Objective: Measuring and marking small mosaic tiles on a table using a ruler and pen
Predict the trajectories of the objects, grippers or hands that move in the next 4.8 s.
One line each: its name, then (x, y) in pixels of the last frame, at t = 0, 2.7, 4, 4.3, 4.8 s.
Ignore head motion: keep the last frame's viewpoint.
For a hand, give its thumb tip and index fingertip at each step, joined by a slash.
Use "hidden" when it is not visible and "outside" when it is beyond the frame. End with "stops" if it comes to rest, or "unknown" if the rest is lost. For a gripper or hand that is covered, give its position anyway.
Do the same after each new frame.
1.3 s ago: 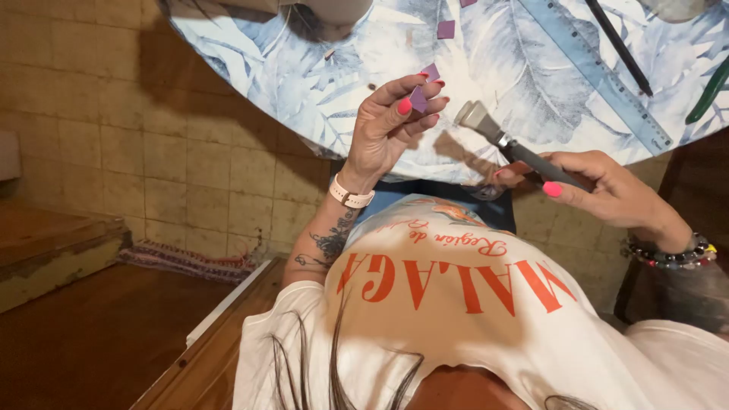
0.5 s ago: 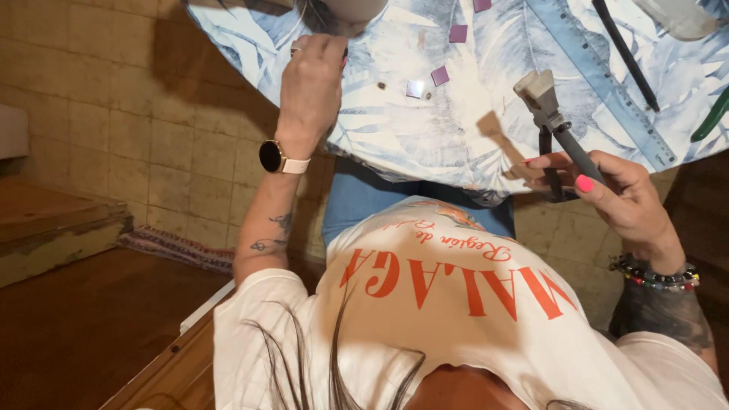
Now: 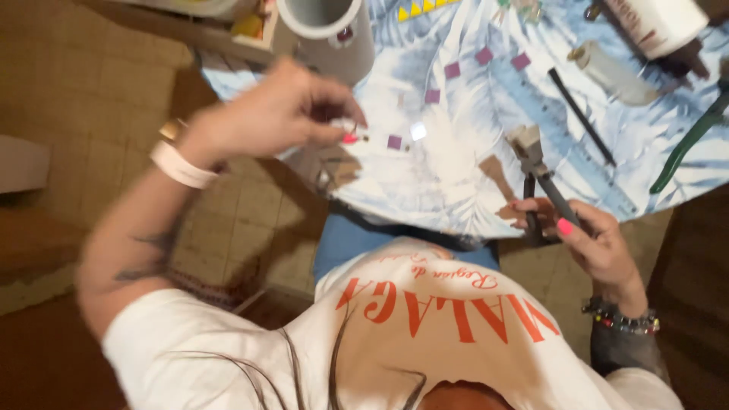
black pen: (582, 116) (582, 116) (584, 170) (583, 167) (618, 194)
clear blue ruler: (560, 137) (560, 137) (560, 137) (558, 132) (578, 160)
purple square mosaic tile: (418, 131) (418, 131) (462, 174) stops
left hand: (347, 139)/(363, 130) (389, 168)/(398, 153) (458, 182)/(458, 164) (456, 184)/(454, 164) (449, 187)/(449, 166)

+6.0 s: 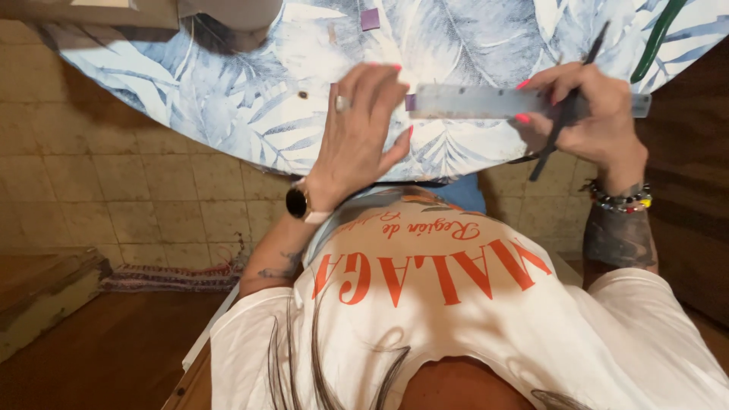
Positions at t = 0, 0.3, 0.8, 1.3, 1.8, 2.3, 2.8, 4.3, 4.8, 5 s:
black pen: (568, 102) (550, 97) (546, 91) (546, 89) (545, 90) (547, 88) (546, 90) (490, 65) stops
clear blue ruler: (526, 104) (521, 96) (517, 86) (519, 85) (521, 87) (521, 86) (521, 88) (517, 81) stops
left hand: (408, 128)/(402, 90) (399, 147)/(413, 127) (440, 169)/(429, 119) (440, 166)/(428, 120) (438, 167)/(429, 118) (438, 167)/(430, 118) (439, 166)/(428, 116) (442, 171)/(427, 110) stops
right hand: (530, 114)/(557, 100) (507, 111)/(548, 101) (503, 106)/(543, 98) (502, 105)/(543, 99) (501, 104)/(540, 100) (502, 103)/(541, 96) (502, 104)/(541, 98) (441, 76)/(439, 77) stops

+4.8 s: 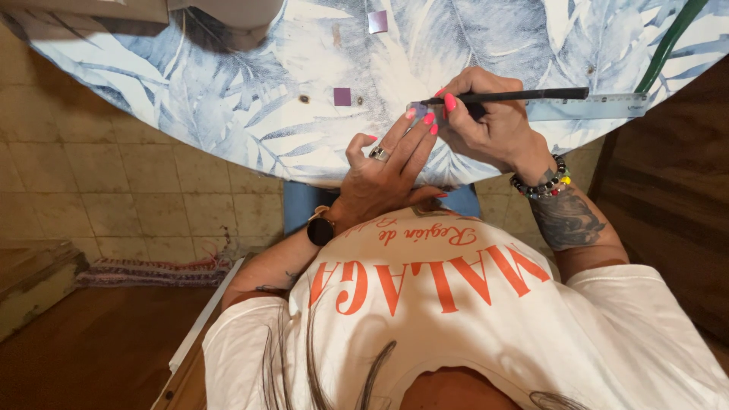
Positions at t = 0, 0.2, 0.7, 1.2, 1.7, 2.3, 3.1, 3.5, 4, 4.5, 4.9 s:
black pen: (506, 96) (506, 96) (524, 119) (564, 99) (584, 106) (566, 95) (602, 84) (535, 159) (507, 166) stops
clear blue ruler: (531, 109) (531, 110) (535, 113) (518, 95) (533, 16) (533, 16) (587, 61) (471, 141) (452, 135) stops
left hand: (448, 191)/(433, 128) (448, 191)/(432, 129) (451, 192)/(435, 130) (441, 177)/(425, 132) (425, 137)/(411, 116) (420, 130)/(410, 109) (417, 152)/(415, 135) (429, 176)/(439, 158) (433, 177)/(434, 132) stops
right hand: (450, 95)/(446, 95) (450, 96)/(446, 96) (493, 112)/(482, 92) (527, 108)/(541, 83) (550, 71)/(522, 48) (505, 71)/(496, 66) (606, 77)/(616, 65) (492, 160)/(526, 148) (468, 159)/(498, 165) stops

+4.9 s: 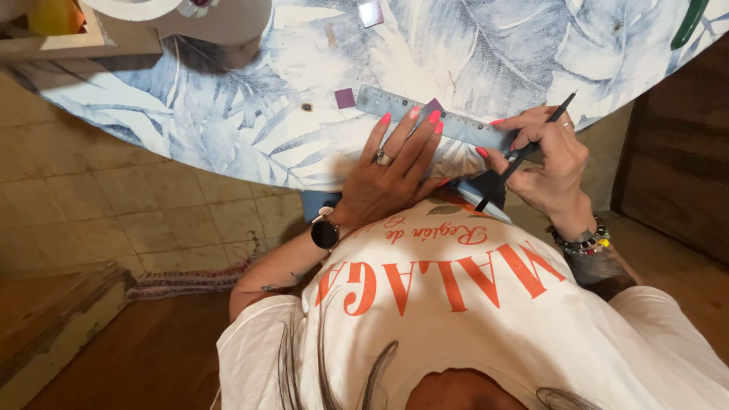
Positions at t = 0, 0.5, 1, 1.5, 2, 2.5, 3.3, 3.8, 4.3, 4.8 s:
black pen: (526, 151) (527, 152) (523, 156) (521, 155) (564, 153) (529, 142) (527, 138) (519, 134) (506, 129) (513, 127)
clear blue ruler: (465, 130) (469, 130) (466, 134) (463, 131) (446, 135) (433, 133) stops
left hand: (451, 179)/(442, 129) (454, 180)/(445, 129) (451, 180)/(440, 127) (450, 179)/(440, 128) (439, 183)/(429, 131) (430, 185)/(425, 128) (428, 183)/(425, 125) stops
right hand: (482, 148)/(518, 152) (481, 149)/(518, 151) (479, 151)/(514, 154) (478, 150)/(514, 152) (532, 119)/(520, 100) (479, 125)/(484, 117) (470, 118)/(471, 113) (461, 118)/(461, 113) (448, 114)/(449, 109) (452, 114)/(453, 111)

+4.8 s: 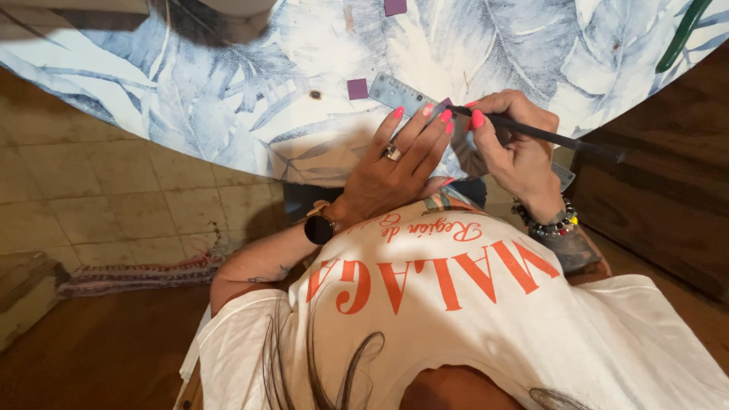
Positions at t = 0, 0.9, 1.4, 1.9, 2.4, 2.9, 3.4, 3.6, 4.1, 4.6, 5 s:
black pen: (535, 133) (588, 182) (693, 184) (601, 147) (596, 118) (587, 117) (587, 113) (587, 111) stops
clear blue ruler: (468, 133) (502, 128) (673, 111) (509, 147) (514, 123) (495, 123) stops
left hand: (453, 181)/(452, 125) (445, 158)/(456, 131) (445, 127)/(445, 108) (468, 174)/(471, 171) (440, 152)/(452, 141) (429, 150)/(435, 143) (427, 153)/(433, 147) (429, 160)/(434, 147) (426, 160)/(434, 148) (430, 165)/(434, 148) (430, 168)/(435, 147)
right hand: (475, 115)/(475, 112) (552, 167)/(585, 167) (643, 151)/(703, 159) (555, 157)/(595, 139) (543, 126)/(587, 116) (532, 125)/(577, 113) (532, 121)/(580, 110) (533, 119)/(582, 107) stops

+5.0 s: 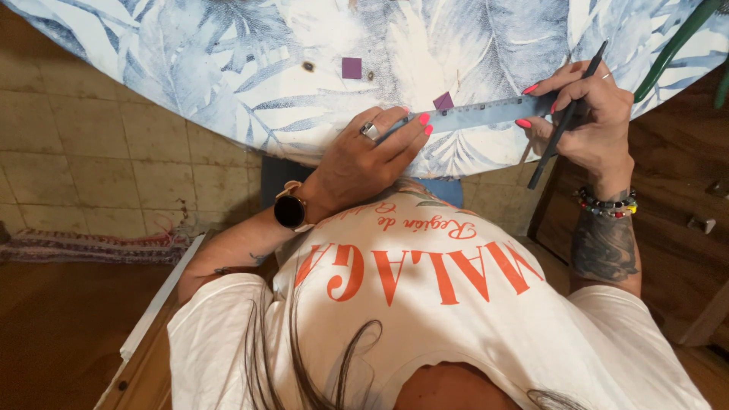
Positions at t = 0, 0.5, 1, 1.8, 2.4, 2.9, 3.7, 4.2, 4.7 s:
black pen: (567, 115) (616, 123) (556, 130) (546, 127) (545, 124) (532, 117) (544, 114) (526, 137) (666, 147)
clear blue ruler: (483, 114) (482, 114) (475, 116) (471, 117) (471, 115) (462, 117) (468, 116) (481, 139) (599, 111)
left hand: (416, 149)/(423, 131) (417, 155)/(421, 134) (410, 142)/(427, 128) (411, 139)/(425, 128) (412, 139)/(427, 127) (412, 138)/(427, 127) (412, 139)/(427, 128) (421, 167)/(430, 157) (453, 142)/(434, 100)
right hand: (518, 118)/(561, 110) (614, 86)/(581, 89) (489, 112)/(491, 103) (481, 109)/(482, 111) (481, 106)/(479, 109) (470, 100)/(469, 109) (481, 101)/(482, 108) (488, 155)/(503, 123) (611, 135)/(649, 127)

